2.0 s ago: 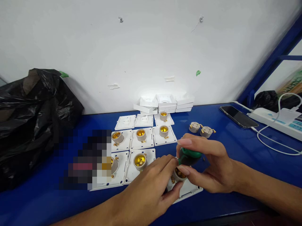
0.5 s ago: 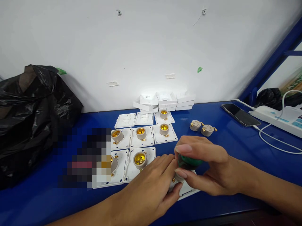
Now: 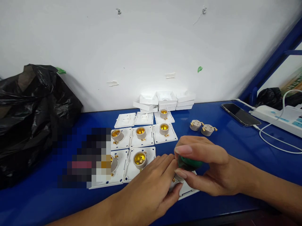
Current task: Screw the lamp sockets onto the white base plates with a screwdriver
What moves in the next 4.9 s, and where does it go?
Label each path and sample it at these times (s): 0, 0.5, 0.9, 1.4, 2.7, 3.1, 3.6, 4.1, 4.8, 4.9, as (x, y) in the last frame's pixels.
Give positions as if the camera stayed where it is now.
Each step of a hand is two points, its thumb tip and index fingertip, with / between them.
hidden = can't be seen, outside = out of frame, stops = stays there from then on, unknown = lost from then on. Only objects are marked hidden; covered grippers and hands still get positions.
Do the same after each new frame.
right hand: (180, 171)/(173, 155) (181, 169)/(172, 157) (180, 171)/(171, 157) (179, 172)/(163, 160) (178, 172)/(162, 159) (179, 173)/(162, 158) (179, 173)/(162, 159) (179, 176)/(162, 163) stops

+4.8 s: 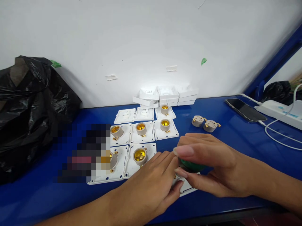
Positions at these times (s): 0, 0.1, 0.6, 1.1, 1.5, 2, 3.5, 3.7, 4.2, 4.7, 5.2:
green and black screwdriver: (190, 164) (190, 165) (191, 167) (192, 166) (196, 170) hidden (200, 173) (200, 171) (200, 170) (199, 170) (197, 171)
left hand: (181, 182)/(184, 175) (181, 181)/(183, 175) (181, 182)/(184, 177) (181, 181)/(183, 178) (182, 182)/(189, 169) (180, 181)/(186, 165) (177, 183)/(180, 175) stops
right hand: (181, 174)/(162, 161) (181, 174)/(161, 161) (183, 172)/(162, 161) (181, 174)/(161, 159) (179, 174)/(182, 170) unknown

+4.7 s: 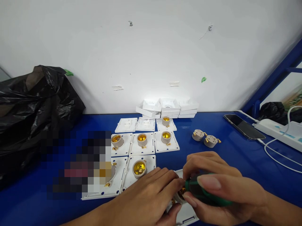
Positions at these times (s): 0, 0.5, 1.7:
right hand: (190, 191)/(177, 187) (188, 194)/(174, 188) (188, 193)/(195, 203)

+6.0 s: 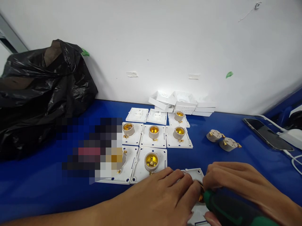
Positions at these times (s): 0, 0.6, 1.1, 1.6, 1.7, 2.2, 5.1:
green and black screwdriver: (223, 210) (215, 213) (214, 213) (215, 214) (215, 214) (214, 214) (262, 196)
left hand: (195, 210)/(198, 192) (198, 218)/(198, 195) (199, 220)/(197, 201) (199, 225)/(196, 202) (199, 224)/(196, 203) outside/(197, 205) (193, 205)/(200, 197)

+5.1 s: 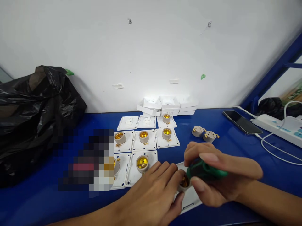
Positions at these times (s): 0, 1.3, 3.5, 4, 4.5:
green and black screwdriver: (203, 170) (201, 164) hidden (203, 186) (203, 184)
right hand: (192, 177)/(207, 150) (199, 181)/(198, 146) unknown

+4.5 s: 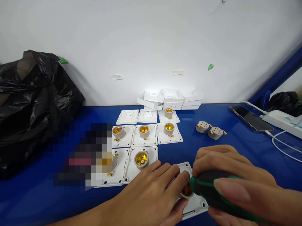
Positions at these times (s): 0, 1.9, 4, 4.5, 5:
right hand: (206, 202)/(200, 189) (199, 181)/(202, 192) unknown

